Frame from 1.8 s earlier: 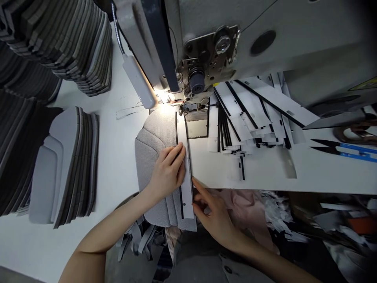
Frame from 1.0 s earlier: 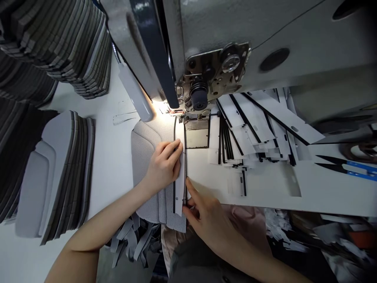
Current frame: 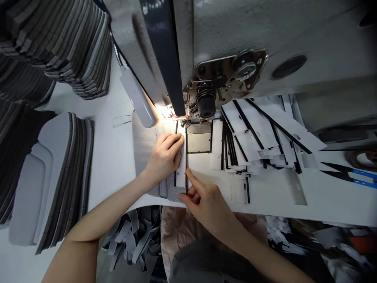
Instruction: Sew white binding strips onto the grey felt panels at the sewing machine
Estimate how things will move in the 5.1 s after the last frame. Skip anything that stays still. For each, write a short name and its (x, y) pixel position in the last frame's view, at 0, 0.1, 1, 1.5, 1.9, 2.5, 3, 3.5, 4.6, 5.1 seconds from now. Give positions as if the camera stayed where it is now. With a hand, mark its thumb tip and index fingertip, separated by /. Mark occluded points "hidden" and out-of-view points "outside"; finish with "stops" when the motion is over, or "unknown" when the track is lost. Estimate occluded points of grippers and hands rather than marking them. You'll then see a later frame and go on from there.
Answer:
small grey felt panel with orange trim: (153, 148) (152, 145) (152, 137) (152, 132) (150, 133) (149, 131) (153, 120) (155, 116) (141, 101) (125, 153)
white binding strip with black edge: (181, 157) (181, 156) (181, 132) (181, 132) (181, 133) (181, 130) (181, 126) hidden hidden (149, 149)
left hand: (178, 147)/(188, 139) (178, 146)/(188, 139) (182, 145)/(187, 140) (180, 151)/(186, 149) (179, 153)/(187, 151) (173, 144)/(185, 142) (174, 135)/(184, 133) (174, 131)/(180, 130) (162, 121)/(167, 116) (135, 184)/(148, 183)
right hand: (183, 194)/(182, 168) (184, 189)/(182, 165) (188, 164)/(187, 150) (193, 163)/(187, 168) (191, 165)/(182, 162) (191, 160)/(180, 155) (190, 150)/(183, 144) (187, 149)/(183, 142) (187, 152)/(181, 143) (174, 172)/(160, 147)

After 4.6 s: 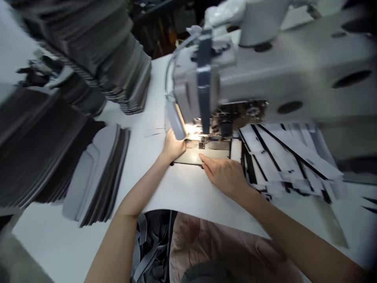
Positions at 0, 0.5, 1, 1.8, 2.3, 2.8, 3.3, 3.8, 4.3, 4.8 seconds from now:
small grey felt panel with orange trim: (171, 118) (157, 157) (138, 204) hidden hidden hidden hidden hidden hidden hidden
large grey felt panel: hidden outside outside (164, 255) (167, 232) (175, 212) (169, 211) (172, 211) (167, 219) (166, 222)
white binding strip with black edge: hidden hidden hidden hidden hidden hidden hidden hidden (245, 185) (195, 229)
left hand: (186, 135)/(190, 132) (160, 185)/(170, 186) outside (174, 160)/(179, 156) (192, 152)/(190, 147) (199, 143)/(193, 137) (197, 153)/(202, 155) (195, 157)/(206, 154) stops
right hand: (207, 165)/(201, 156) (194, 179)/(185, 156) (130, 160)/(122, 139) (174, 174)/(181, 170) (198, 179)/(197, 184) (209, 167)/(204, 173) (206, 168)/(201, 172) (234, 157)/(226, 160) (236, 184)/(244, 191) (188, 237)/(193, 236)

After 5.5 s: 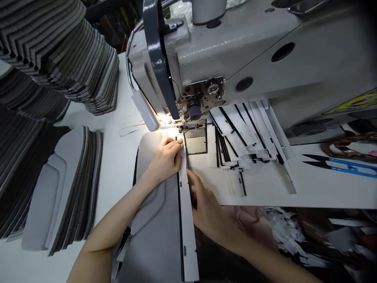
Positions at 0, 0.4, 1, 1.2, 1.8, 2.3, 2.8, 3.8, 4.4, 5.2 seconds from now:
large grey felt panel: (156, 216) (155, 214) (156, 204) (156, 195) (158, 183) (158, 170) (157, 159) (152, 148) (150, 143) (151, 141)
white binding strip with black edge: (186, 211) (185, 208) (183, 193) (182, 184) (183, 169) (181, 163) (182, 155) (182, 145) (181, 141) (181, 139)
left hand: (177, 152)/(185, 150) (177, 155)/(185, 154) (177, 145)/(184, 144) (178, 149)/(185, 147) (178, 149)/(186, 146) (178, 144)/(185, 143) (178, 141)/(185, 141) (179, 137)/(180, 142) (179, 154)/(185, 154) (177, 157)/(187, 155)
right hand: (186, 199)/(182, 173) (189, 203)/(187, 169) (189, 192)/(186, 163) (188, 186)/(185, 159) (187, 183)/(185, 158) (187, 183)/(186, 158) (183, 182)/(187, 156) (183, 156)/(191, 129) (186, 159)/(191, 133) (194, 166)/(189, 170)

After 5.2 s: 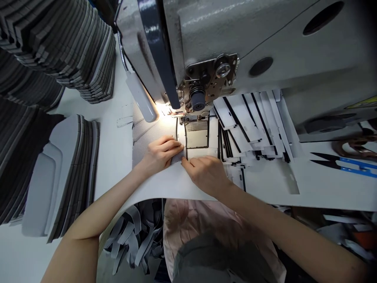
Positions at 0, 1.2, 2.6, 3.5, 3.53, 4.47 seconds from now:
large grey felt panel: (148, 134) (144, 125) (140, 118) (128, 109) stops
white binding strip with black edge: (181, 132) (176, 121) hidden (150, 111) (150, 112) (142, 72)
left hand: (176, 151)/(186, 149) (172, 133)/(181, 130) (161, 122)/(171, 115) (137, 146)/(148, 132) stops
right hand: (194, 161)/(188, 164) (191, 138)/(181, 130) (218, 116)/(211, 115) (211, 119)/(216, 111) (212, 119)/(216, 112) unknown

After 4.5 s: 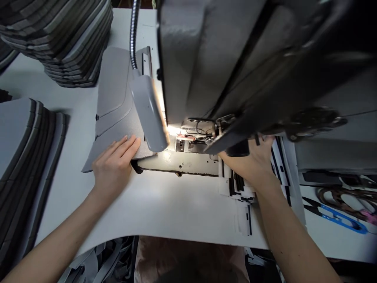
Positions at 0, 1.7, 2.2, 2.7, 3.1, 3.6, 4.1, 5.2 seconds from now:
small grey felt panel: (12, 149) (12, 149) (12, 149) (27, 147) (145, 197) (151, 205) (140, 218) (136, 210)
orange trim strip: hidden hidden hidden hidden (155, 256) (157, 175) (161, 152) (178, 234)
left hand: (120, 156)/(139, 142) outside (123, 238)/(128, 217) outside (135, 261)/(136, 243) (142, 172)/(149, 160) (164, 157)/(162, 149) (173, 166)/(184, 157)

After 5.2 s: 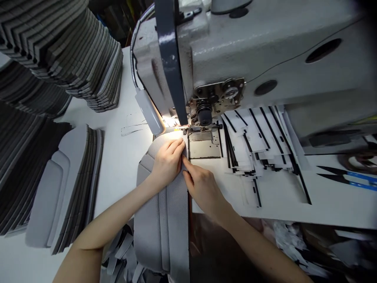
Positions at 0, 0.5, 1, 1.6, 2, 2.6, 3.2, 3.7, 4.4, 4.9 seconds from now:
small grey felt panel: (162, 208) (163, 229) (154, 234) (152, 232) (155, 225) (167, 217) (170, 204) (167, 191) (165, 175) (161, 160)
white binding strip with black edge: hidden hidden (249, 215) (187, 211) (187, 211) (189, 200) (189, 191) (187, 185) (184, 174) (184, 165)
left hand: (179, 153)/(188, 146) (178, 154)/(188, 147) (177, 154)/(186, 148) (178, 154)/(186, 150) (179, 154)/(188, 153) (180, 147)/(187, 146) (186, 178)/(195, 165) (187, 168)/(195, 157) (184, 154)/(192, 145) (182, 156)/(192, 147)
right hand: (185, 172)/(179, 158) (238, 118)/(244, 115) (300, 133)/(289, 143) (186, 149)/(190, 137) (196, 187)/(185, 175) (198, 227)/(191, 194) (199, 226)/(194, 195) (197, 218)/(190, 187) (192, 211)/(189, 180) (185, 203)/(187, 174)

